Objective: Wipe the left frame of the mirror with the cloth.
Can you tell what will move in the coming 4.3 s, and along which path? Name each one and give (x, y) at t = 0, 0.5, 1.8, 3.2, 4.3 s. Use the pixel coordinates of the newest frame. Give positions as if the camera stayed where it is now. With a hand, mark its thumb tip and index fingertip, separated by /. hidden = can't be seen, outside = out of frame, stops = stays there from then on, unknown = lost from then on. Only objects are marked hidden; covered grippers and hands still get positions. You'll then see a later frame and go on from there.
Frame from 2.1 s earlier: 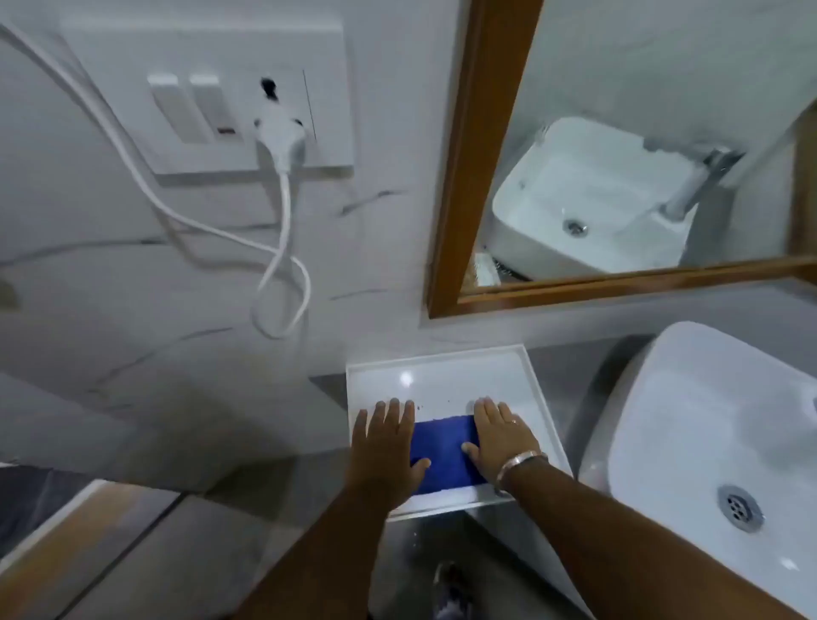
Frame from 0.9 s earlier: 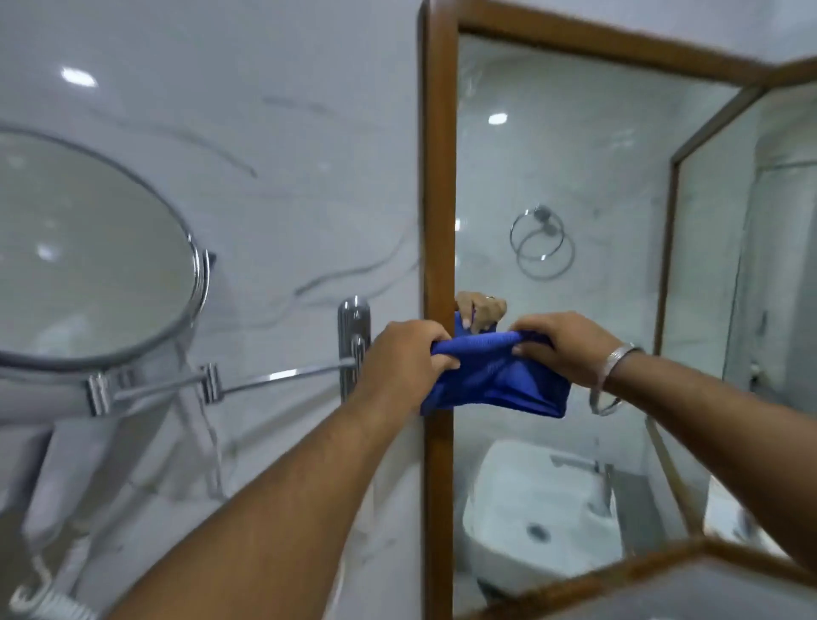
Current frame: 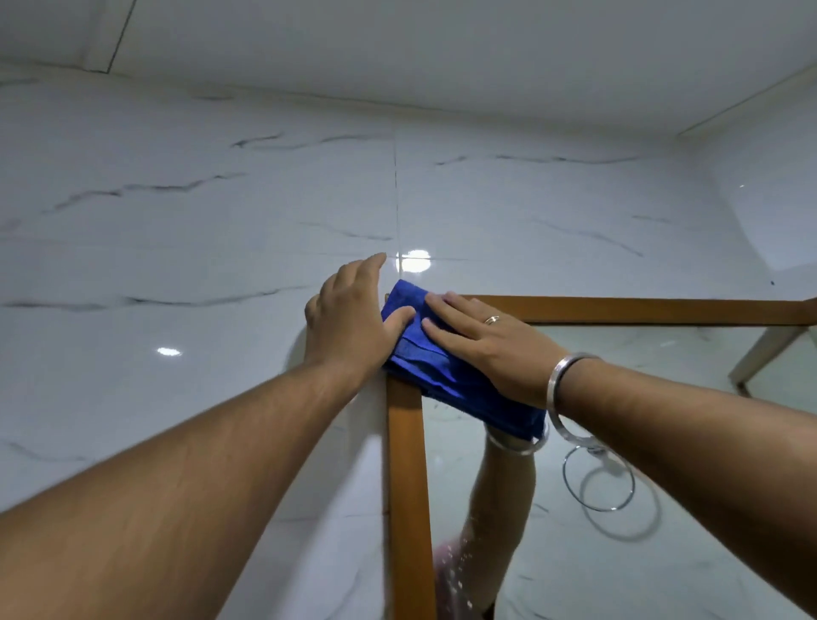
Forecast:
blue cloth: (449, 364) (430, 366) (419, 406) (413, 454) (432, 515)
left hand: (410, 305)/(378, 255) (379, 390)/(361, 327) (369, 470)/(356, 390) (369, 471)/(356, 391) (360, 503)/(339, 425)
right hand: (467, 348)/(428, 319) (437, 368)/(423, 306) (433, 403)/(432, 336) (434, 466)/(424, 387) (441, 548)/(436, 455)

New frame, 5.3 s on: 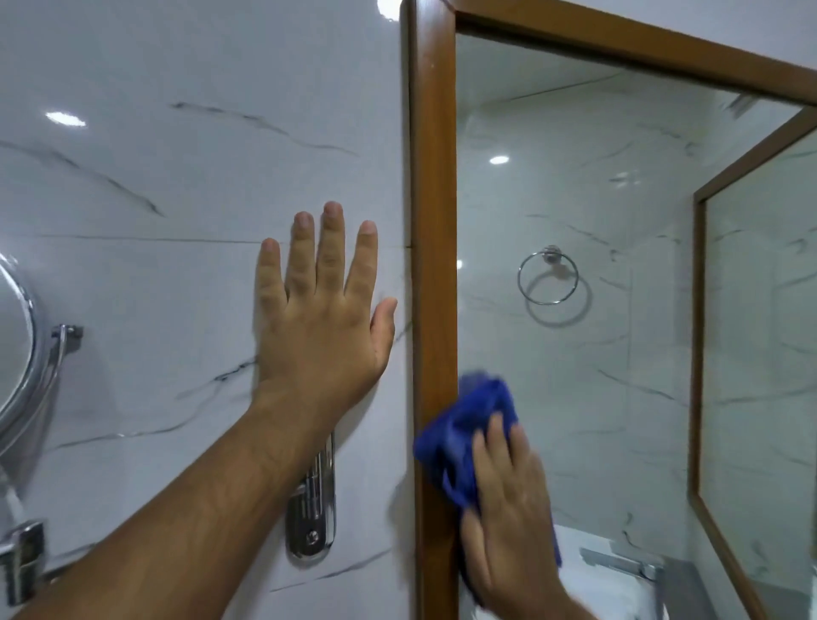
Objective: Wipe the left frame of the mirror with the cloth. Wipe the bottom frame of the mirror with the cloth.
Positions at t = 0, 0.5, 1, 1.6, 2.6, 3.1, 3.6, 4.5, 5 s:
blue cloth: (470, 454) (461, 191) (474, 546) (459, 382) (455, 343) outside (454, 356) outside outside
left hand: (385, 300)/(358, 220) (386, 302)/(360, 223) (390, 499)/(366, 423) (410, 598)/(372, 524) (408, 597)/(369, 524) (411, 600)/(368, 525) (411, 600)/(368, 523) outside/(405, 566) (526, 500)/(569, 425)
right hand: (465, 502)/(474, 421) (471, 223)/(477, 144) (484, 604)/(462, 523) (472, 424)/(474, 349) (473, 380)/(478, 327) outside (457, 380)/(478, 325) outside outside

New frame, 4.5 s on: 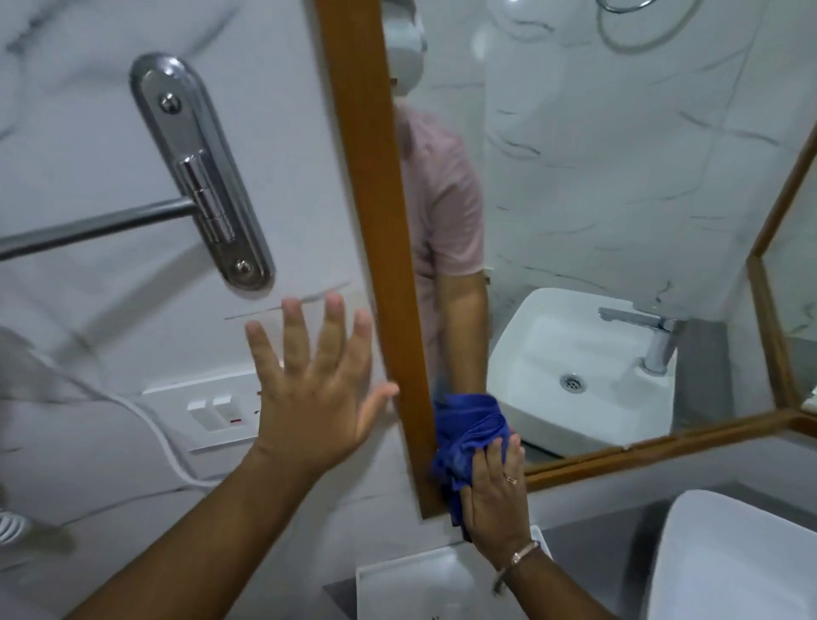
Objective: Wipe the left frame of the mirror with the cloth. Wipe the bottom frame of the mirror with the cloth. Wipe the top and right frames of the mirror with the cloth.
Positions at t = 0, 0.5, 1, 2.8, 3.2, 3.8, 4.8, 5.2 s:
blue cloth: (467, 441) (623, 436) (519, 442) hidden hidden outside outside outside
left hand: (397, 378)/(359, 299) (493, 219)/(569, 100) (480, 204)/(603, 58) unknown
right hand: (467, 465)/(477, 439) (642, 433)/(662, 446) (551, 428)/(590, 443) unknown

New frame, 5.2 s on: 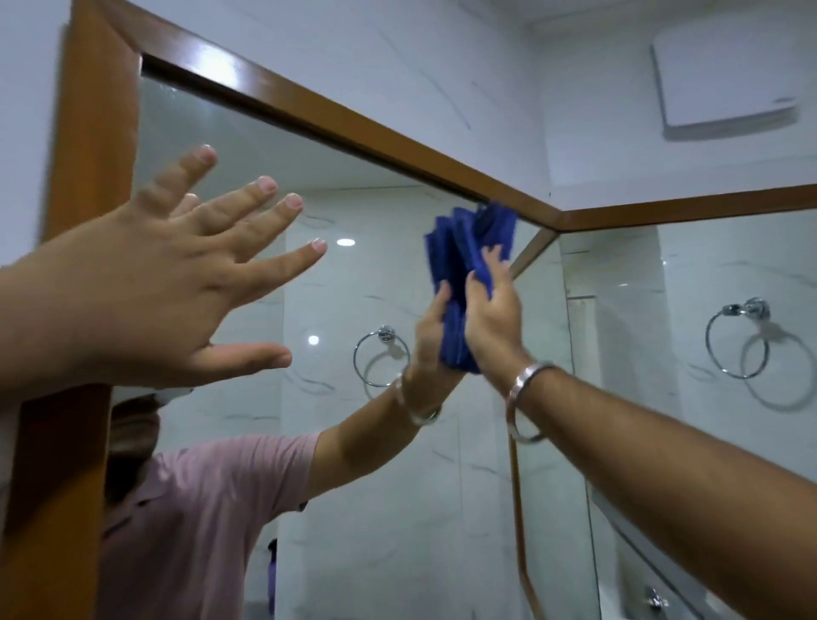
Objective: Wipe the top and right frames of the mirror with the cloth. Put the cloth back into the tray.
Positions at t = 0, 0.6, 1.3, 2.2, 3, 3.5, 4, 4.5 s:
blue cloth: (483, 268) (583, 254) (411, 193) (155, 614) outside outside hidden hidden
left hand: (281, 345)/(315, 232) (521, 292)/(519, 286) (248, 295)/(209, 146) outside/(0, 377) outside outside unknown
right hand: (472, 273)/(481, 243) (606, 278)/(626, 256) (401, 191)/(394, 185) outside outside outside unknown

